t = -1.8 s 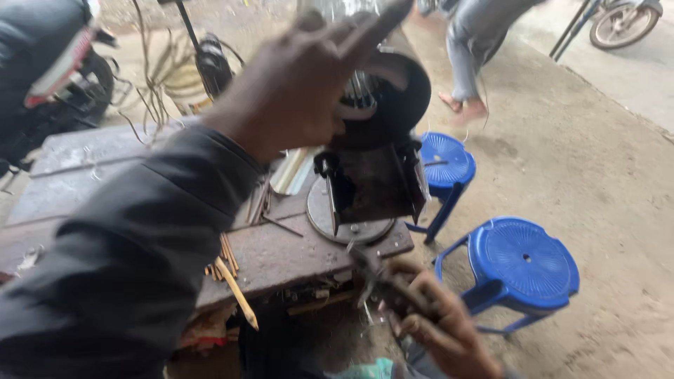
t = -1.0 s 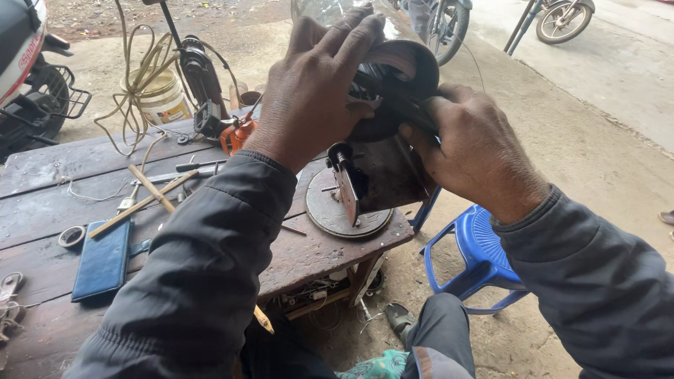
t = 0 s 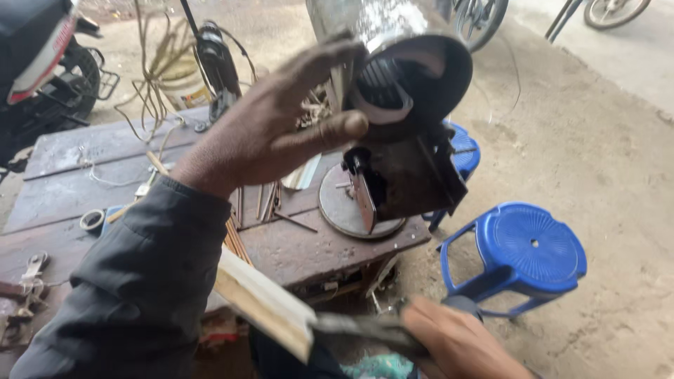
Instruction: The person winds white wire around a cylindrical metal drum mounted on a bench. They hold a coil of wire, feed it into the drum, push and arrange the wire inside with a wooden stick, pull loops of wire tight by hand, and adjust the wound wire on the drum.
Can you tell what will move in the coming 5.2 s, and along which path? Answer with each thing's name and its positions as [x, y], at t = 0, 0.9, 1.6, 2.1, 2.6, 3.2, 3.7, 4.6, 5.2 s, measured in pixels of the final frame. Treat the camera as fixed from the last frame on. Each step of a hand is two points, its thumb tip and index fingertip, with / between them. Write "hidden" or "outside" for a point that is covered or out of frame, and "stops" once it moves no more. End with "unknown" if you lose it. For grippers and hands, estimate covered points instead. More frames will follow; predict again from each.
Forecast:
cylindrical metal drum: [390, 47] [391, 49] [383, 71] [383, 71] [383, 71] [383, 71] [383, 71] [383, 71] [371, 23]
dark-handled pliers: [366, 332] [333, 224] stops
white folded sheet with wooden strip: [263, 300] [229, 226] stops
thin dark wooden stick: hidden hidden hidden hidden [229, 165] [323, 176] [435, 153] [406, 101] hidden
left hand: [354, 143]/[354, 50] [380, 94]/[321, 19] [233, 168]/[224, 156] [290, 184]/[276, 175] [229, 172]/[226, 160] [305, 174]/[309, 169] [420, 190]/[412, 142] [408, 200]/[396, 175] [362, 124]/[330, 39]
right hand: [419, 359]/[416, 333] [425, 133]/[407, 113] [494, 211]/[503, 188] [399, 337]/[392, 315] [475, 295]/[475, 286] [408, 231]/[422, 183] [450, 189]/[459, 177] [447, 149]/[428, 123] [432, 110]/[415, 98]

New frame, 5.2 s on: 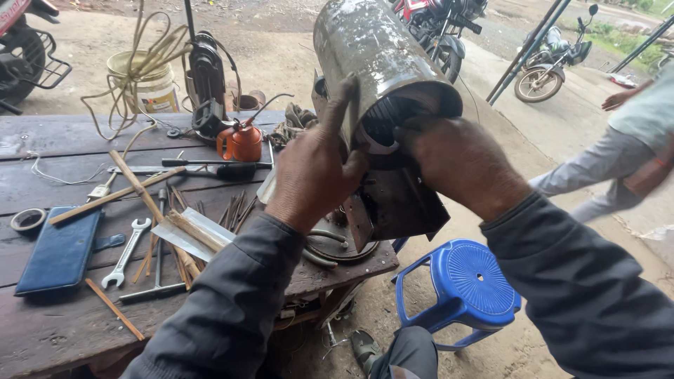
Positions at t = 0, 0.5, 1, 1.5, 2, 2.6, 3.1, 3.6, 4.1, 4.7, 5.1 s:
cylindrical metal drum: [384, 68] [379, 78] [396, 99] [396, 99] [396, 99] [396, 99] [396, 99] [389, 77] stops
thin dark wooden stick: hidden hidden hidden hidden [251, 208] [374, 247] [412, 205] [406, 130] stops
left hand: [358, 152]/[341, 74] [366, 151]/[346, 71] [317, 169]/[306, 113] [242, 224]/[237, 217] [244, 216]/[243, 214] [336, 232]/[334, 228] [346, 172]/[346, 160] [359, 124]/[332, 61] [352, 130]/[328, 61] stops
right hand: [417, 149]/[404, 137] [411, 123]/[413, 120] [414, 137]/[423, 140] [366, 319]/[371, 306] [404, 293]/[411, 276] [403, 263]/[405, 237] [436, 228]/[443, 213] [424, 140]/[429, 137] [409, 144]/[413, 137] [399, 152]/[405, 147] [398, 149]/[403, 142]

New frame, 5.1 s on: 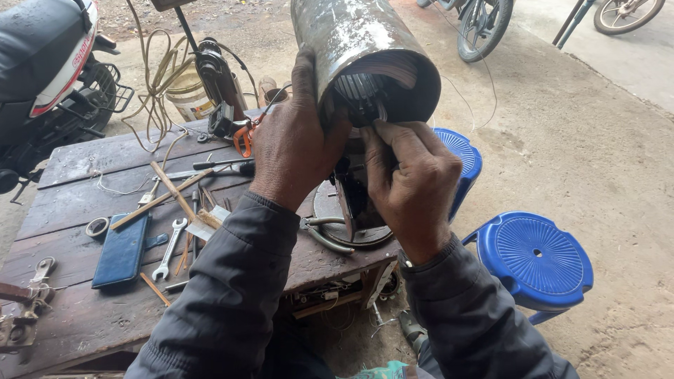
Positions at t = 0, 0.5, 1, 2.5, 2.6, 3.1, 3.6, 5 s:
cylindrical metal drum: [364, 53] [367, 57] [363, 56] [361, 56] [360, 57] [345, 81] [340, 76] [371, 85]
brown metal swivel cradle: [358, 198] [358, 198] [369, 187] [362, 140] [361, 144] [363, 201] [334, 206] [372, 211]
white wire lead end: hidden hidden hidden hidden hidden [376, 159] [309, 151] [341, 210]
left hand: [339, 115]/[295, 49] [324, 130]/[298, 55] [329, 107]/[309, 61] [189, 24]/[177, 9] [193, 46]/[184, 35] [351, 172]/[349, 129] [307, 160]/[314, 123] [340, 233]/[345, 226]
right hand: [369, 130]/[374, 122] [335, 116]/[340, 110] [326, 103]/[343, 102] [479, 194]/[485, 164] [450, 207]/[457, 167] [424, 201]/[431, 186] [365, 142]/[385, 94] [422, 127]/[443, 89]

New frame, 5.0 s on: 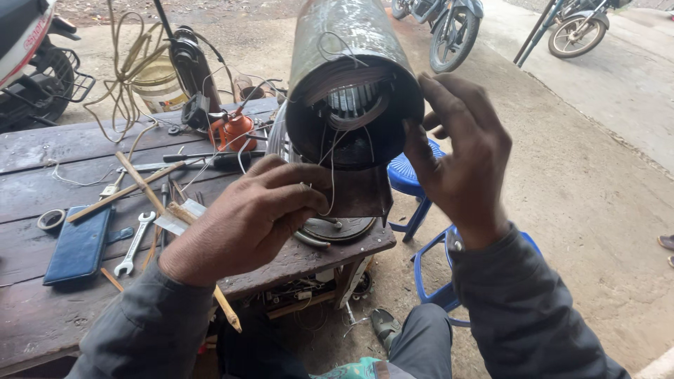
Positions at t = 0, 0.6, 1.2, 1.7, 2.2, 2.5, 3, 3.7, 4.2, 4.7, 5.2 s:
brown metal swivel cradle: [353, 192] [336, 199] [336, 199] [336, 199] [336, 199] [336, 199] [336, 199] [336, 199] [336, 199] [336, 199] [344, 201]
white wire lead end: [321, 195] [337, 216] [339, 180] [333, 186] [339, 187] [338, 194] [341, 201] stops
left hand: [320, 217]/[325, 211] [334, 218]/[339, 197] [328, 198]/[336, 193] [329, 197]/[336, 188] [327, 194]/[334, 184] [326, 201]/[334, 192] [334, 213]/[337, 198] [330, 213]/[342, 201] [321, 208]/[341, 199] [344, 189]/[325, 138] [351, 185]/[347, 139]
right hand: [400, 116]/[421, 80] [354, 255]/[368, 247] [357, 174]/[351, 167] [346, 196]/[350, 197] [351, 202]/[357, 191] [348, 211]/[350, 179] [353, 205]/[359, 187] [333, 211]/[335, 186] [338, 211]/[340, 191] [366, 182]/[358, 157] [374, 135]/[365, 107]

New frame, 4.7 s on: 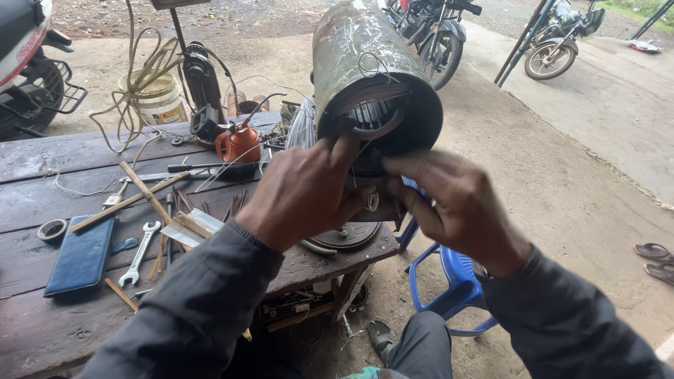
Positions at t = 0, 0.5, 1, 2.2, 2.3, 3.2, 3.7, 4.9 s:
cylindrical metal drum: [374, 82] [372, 83] [375, 85] [392, 84] [393, 84] [374, 82] [365, 74] [359, 78]
brown metal swivel cradle: [374, 198] [379, 202] [402, 195] [439, 179] [435, 174] [374, 161] [358, 143] [351, 145]
left hand: [362, 195]/[344, 147] [370, 192]/[366, 149] [378, 202]/[399, 137] [412, 205]/[404, 114] [409, 209]/[402, 123] [363, 158]/[372, 139] [268, 82]/[272, 82] [318, 60]/[322, 70]
right hand: [388, 188]/[380, 165] [393, 145]/[385, 119] [412, 133]/[404, 133] [423, 160]/[410, 136] [428, 169]/[415, 142] [422, 114]/[458, 93] [427, 83]/[433, 51] [438, 83]/[434, 100]

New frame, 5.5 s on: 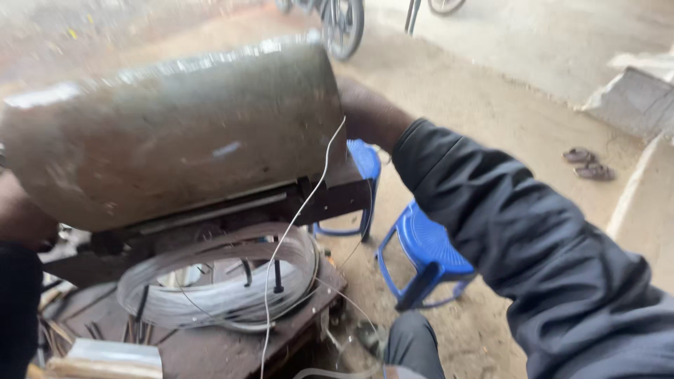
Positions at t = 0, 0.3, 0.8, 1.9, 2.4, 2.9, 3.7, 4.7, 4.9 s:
cylindrical metal drum: [179, 132] [193, 124] [190, 127] [207, 157] [199, 179] stops
brown metal swivel cradle: [216, 226] [222, 220] [229, 223] [256, 301] [242, 333] stops
white folded sheet with wooden strip: [114, 363] [114, 363] [114, 363] [114, 363] outside outside [310, 274] hidden hidden
left hand: [112, 106]/[139, 113] [113, 88]/[139, 97] [119, 107]/[110, 86] outside outside/[106, 374] outside outside/[192, 364] [16, 310]/[29, 309] [163, 269]/[135, 267]
right hand: [284, 97]/[274, 89] [293, 83]/[281, 68] [300, 116]/[296, 109] [273, 236]/[272, 227] outside outside/[322, 377] [342, 278]/[324, 243] [211, 217]/[213, 199] [249, 261]/[243, 231]

